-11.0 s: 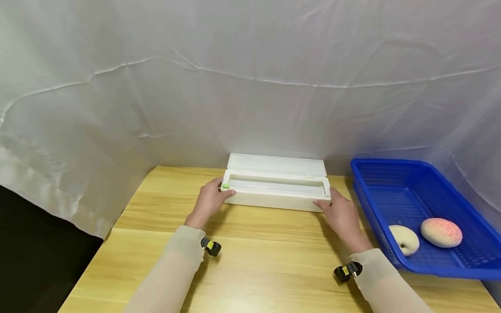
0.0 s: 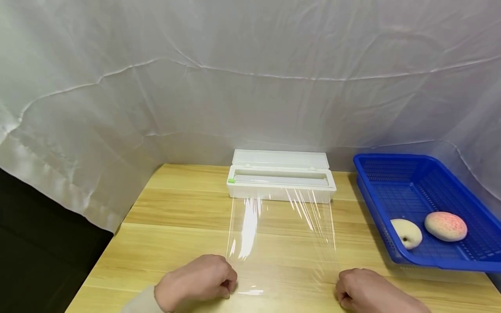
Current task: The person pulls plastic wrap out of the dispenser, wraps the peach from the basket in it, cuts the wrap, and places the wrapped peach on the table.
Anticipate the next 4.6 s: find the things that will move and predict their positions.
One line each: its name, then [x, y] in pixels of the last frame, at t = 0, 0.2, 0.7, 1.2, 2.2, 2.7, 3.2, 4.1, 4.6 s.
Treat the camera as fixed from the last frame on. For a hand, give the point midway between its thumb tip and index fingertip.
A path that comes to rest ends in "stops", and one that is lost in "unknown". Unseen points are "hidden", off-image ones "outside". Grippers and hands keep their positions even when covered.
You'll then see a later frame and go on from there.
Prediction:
left hand: [229, 293] [227, 293] [225, 300] [231, 296] [225, 261] [247, 224] [248, 227] [254, 238] [266, 264]
right hand: [346, 304] [347, 304] [344, 312] [342, 299] [344, 270] [316, 229] [316, 239] [317, 226] [345, 207]

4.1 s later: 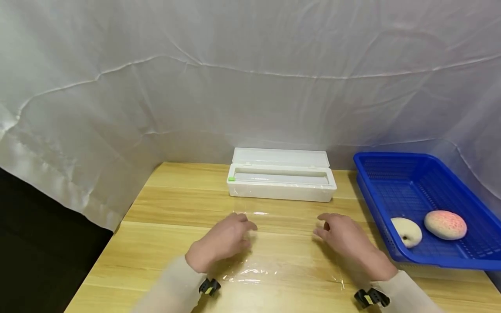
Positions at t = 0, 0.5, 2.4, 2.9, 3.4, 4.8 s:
pink and cream peach: [406, 232] [406, 232] [410, 224] [329, 217] [278, 258] [279, 254]
left hand: [255, 237] [266, 262] [266, 261] [267, 260] [266, 260] [263, 260]
right hand: [318, 224] [346, 206] [409, 220] [324, 218] [275, 259] [280, 256]

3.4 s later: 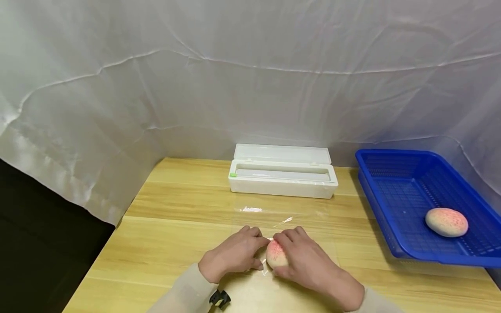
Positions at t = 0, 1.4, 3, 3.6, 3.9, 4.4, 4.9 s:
clear plastic wrap sheet: [285, 228] [285, 228] [283, 219] [281, 212] [281, 209] [281, 207] [277, 209]
pink and cream peach: [279, 254] [281, 250] [279, 242] [279, 234] [280, 231] [278, 228] [281, 225]
left hand: [267, 256] [264, 256] [265, 242] [281, 231] [281, 226] [280, 219] [255, 216]
right hand: [276, 255] [281, 252] [282, 240] [281, 225] [289, 217] [282, 227] [285, 221]

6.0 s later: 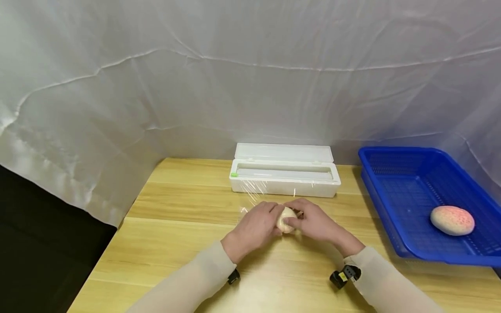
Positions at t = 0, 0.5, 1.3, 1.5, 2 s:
clear plastic wrap sheet: [282, 200] [282, 198] [277, 203] [275, 203] [268, 203]
pink and cream peach: [287, 220] [283, 214] [280, 206] stops
left hand: [285, 220] [284, 217] [280, 205] [280, 203] [255, 197]

